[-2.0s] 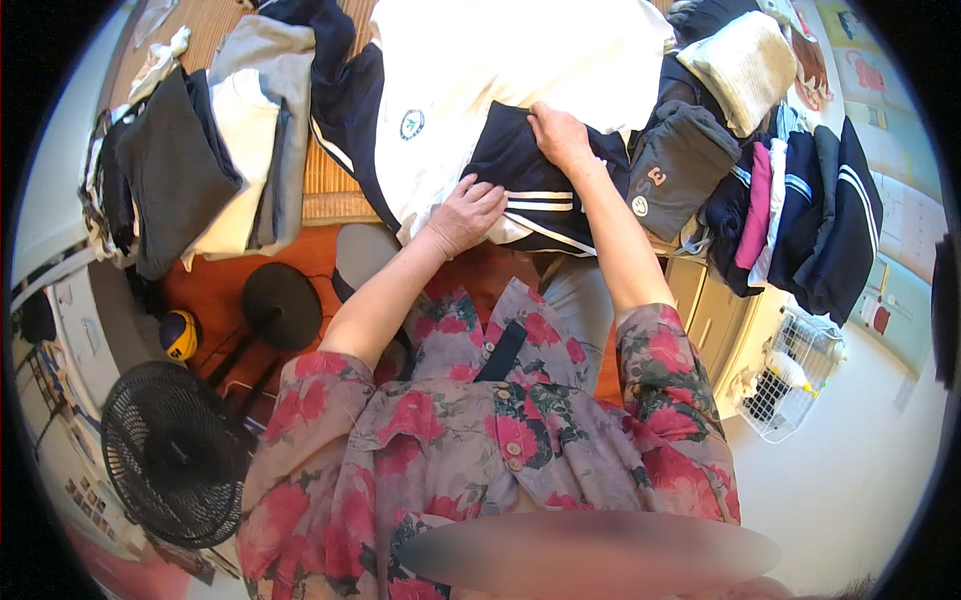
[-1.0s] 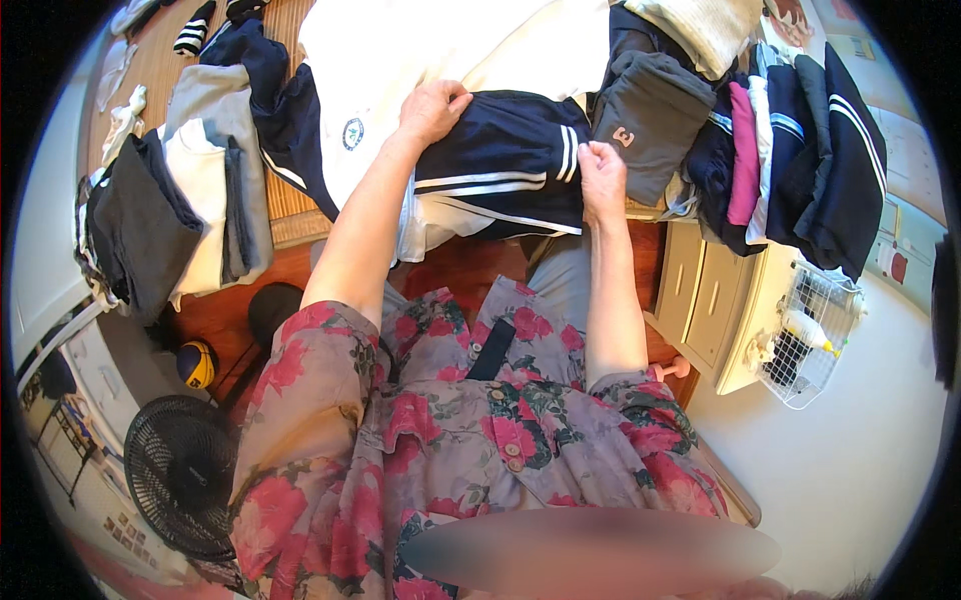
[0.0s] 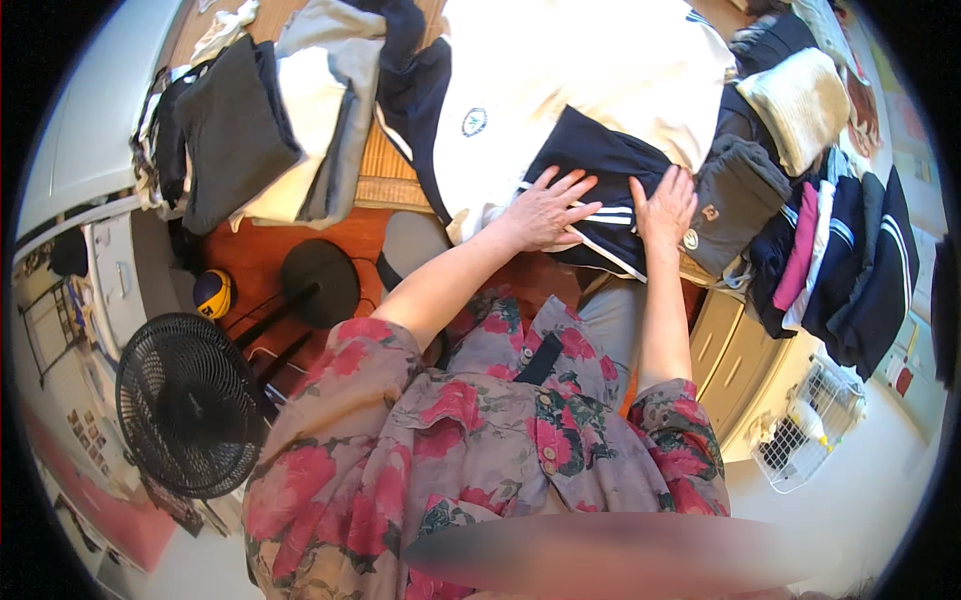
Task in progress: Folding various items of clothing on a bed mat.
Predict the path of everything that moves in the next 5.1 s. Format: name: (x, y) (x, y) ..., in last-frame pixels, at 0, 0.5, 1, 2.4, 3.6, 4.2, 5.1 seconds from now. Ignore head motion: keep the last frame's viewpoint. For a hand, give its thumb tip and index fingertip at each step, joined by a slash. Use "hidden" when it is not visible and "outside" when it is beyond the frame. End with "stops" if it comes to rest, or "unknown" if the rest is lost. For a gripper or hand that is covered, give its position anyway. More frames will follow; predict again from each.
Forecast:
white and navy track jacket: (556, 112) (557, 105) (564, 106) (564, 101) (546, 105) (539, 104) (534, 110)
left hand: (578, 239)/(599, 206) (405, 72)/(381, 76) (381, 40)/(407, 44) (437, 125)/(439, 108) (397, 142)/(398, 121) (463, 159)/(479, 126) (512, 183)/(510, 140)
right hand: (631, 180)/(676, 165) (576, 200)/(586, 173) (571, 183)/(579, 159) (565, 43)/(557, 40) (591, 131)/(612, 136) (661, 154)/(633, 151) (635, 159)/(626, 165)

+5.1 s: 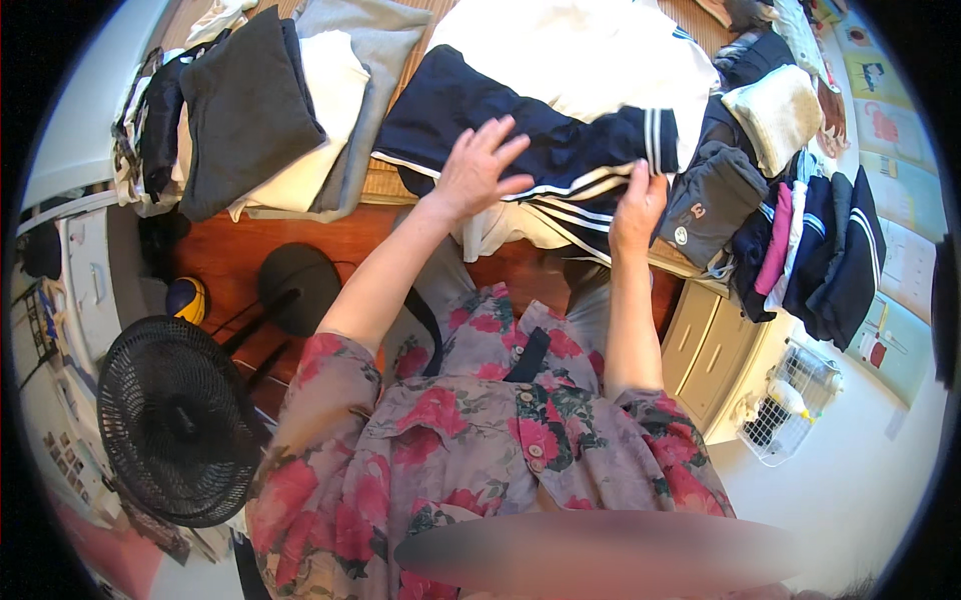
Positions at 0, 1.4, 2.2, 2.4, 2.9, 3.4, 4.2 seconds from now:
white and navy track jacket: (548, 112) (551, 115) (554, 110) (557, 108) (553, 104) (557, 108) (491, 103)
left hand: (521, 181)/(521, 140) (455, 138)/(444, 100) (492, 194)/(509, 167) (479, 184)/(498, 162) (505, 185)/(515, 160) (517, 192)/(515, 163) (449, 211)/(447, 200)
right hand: (640, 161)/(630, 167) (495, 123)/(506, 116) (630, 232)/(634, 239) (624, 229)/(625, 226) (627, 221)/(618, 211) (644, 202)/(647, 184) (537, 208)/(545, 176)

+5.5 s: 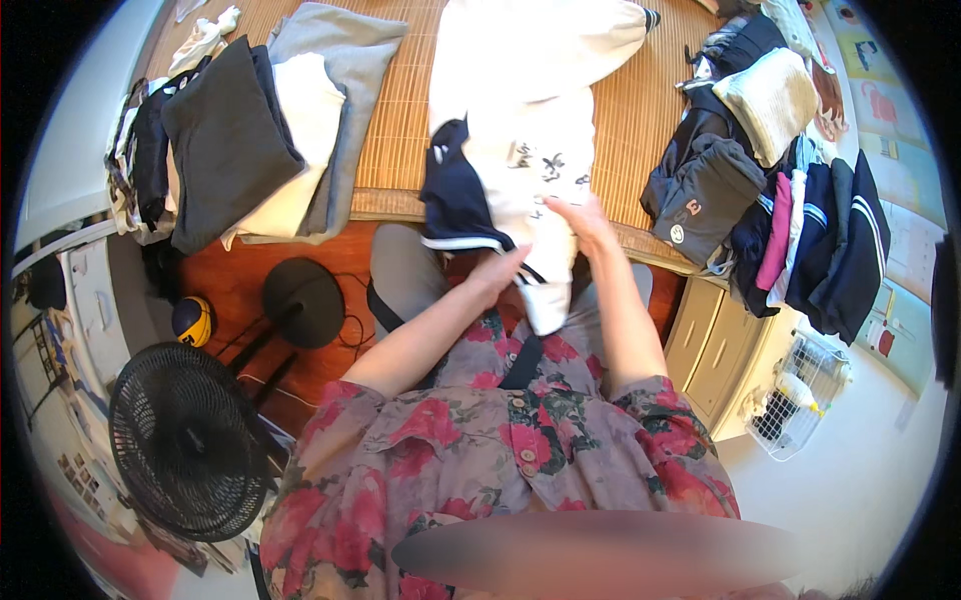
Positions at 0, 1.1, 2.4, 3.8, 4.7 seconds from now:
white and navy track jacket: (510, 135) (581, 128) (521, 102) (544, 105) (541, 105)
left hand: (532, 246)/(531, 246) (605, 6)/outside (358, 65)/(341, 59) (537, 180)/(548, 140) (629, 122)/(652, 137)
right hand: (548, 201)/(553, 182) (634, 199)/(642, 176) (646, 112)/(644, 86) (583, 180)/(595, 154) (667, 139)/(671, 122)

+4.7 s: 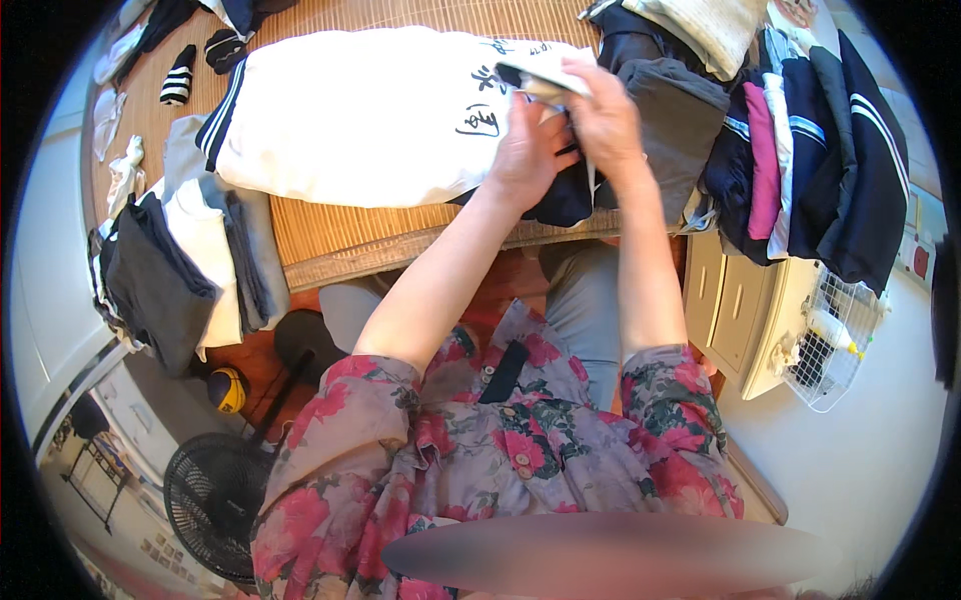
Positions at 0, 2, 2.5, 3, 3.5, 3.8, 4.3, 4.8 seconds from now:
white and navy track jacket: (405, 120) (407, 116) (415, 118) (435, 137) (417, 157) (383, 150) (386, 146) (413, 159)
left hand: (515, 93)/(562, 94) (383, 159)/(370, 147) (424, 160)/(413, 138) (502, 253)/(463, 172) (400, 241)/(399, 211) (348, 194)/(371, 182) (354, 171)/(323, 162) (366, 175)/(355, 166)
right hand: (572, 93)/(568, 71) (447, 145)/(438, 118) (525, 108)/(574, 69) (536, 156)/(536, 144) (476, 192)/(482, 170) (411, 139)/(397, 85) (413, 138)/(406, 89) (468, 183)/(457, 148)

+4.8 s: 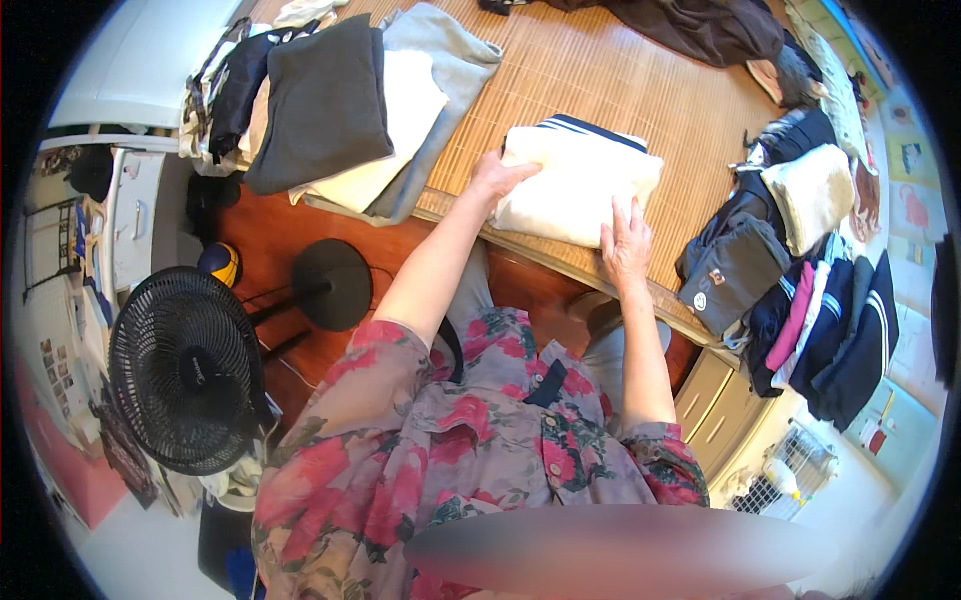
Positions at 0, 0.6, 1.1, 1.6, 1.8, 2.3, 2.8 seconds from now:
white and navy track jacket: (575, 183) (609, 198) (649, 176) (642, 207) (646, 203) (701, 143) (753, 110)
left hand: (536, 170)/(521, 157) (558, 205)/(559, 204) (613, 199)/(580, 189) (601, 223)/(588, 220) (607, 216)/(595, 222) (534, 176)/(524, 136) (539, 148)/(525, 105)
right hand: (601, 225)/(612, 196) (610, 243)/(623, 242) (653, 214)/(668, 207) (632, 260)/(669, 243) (602, 263)/(618, 218) (676, 174)/(665, 139) (729, 120)/(724, 92)

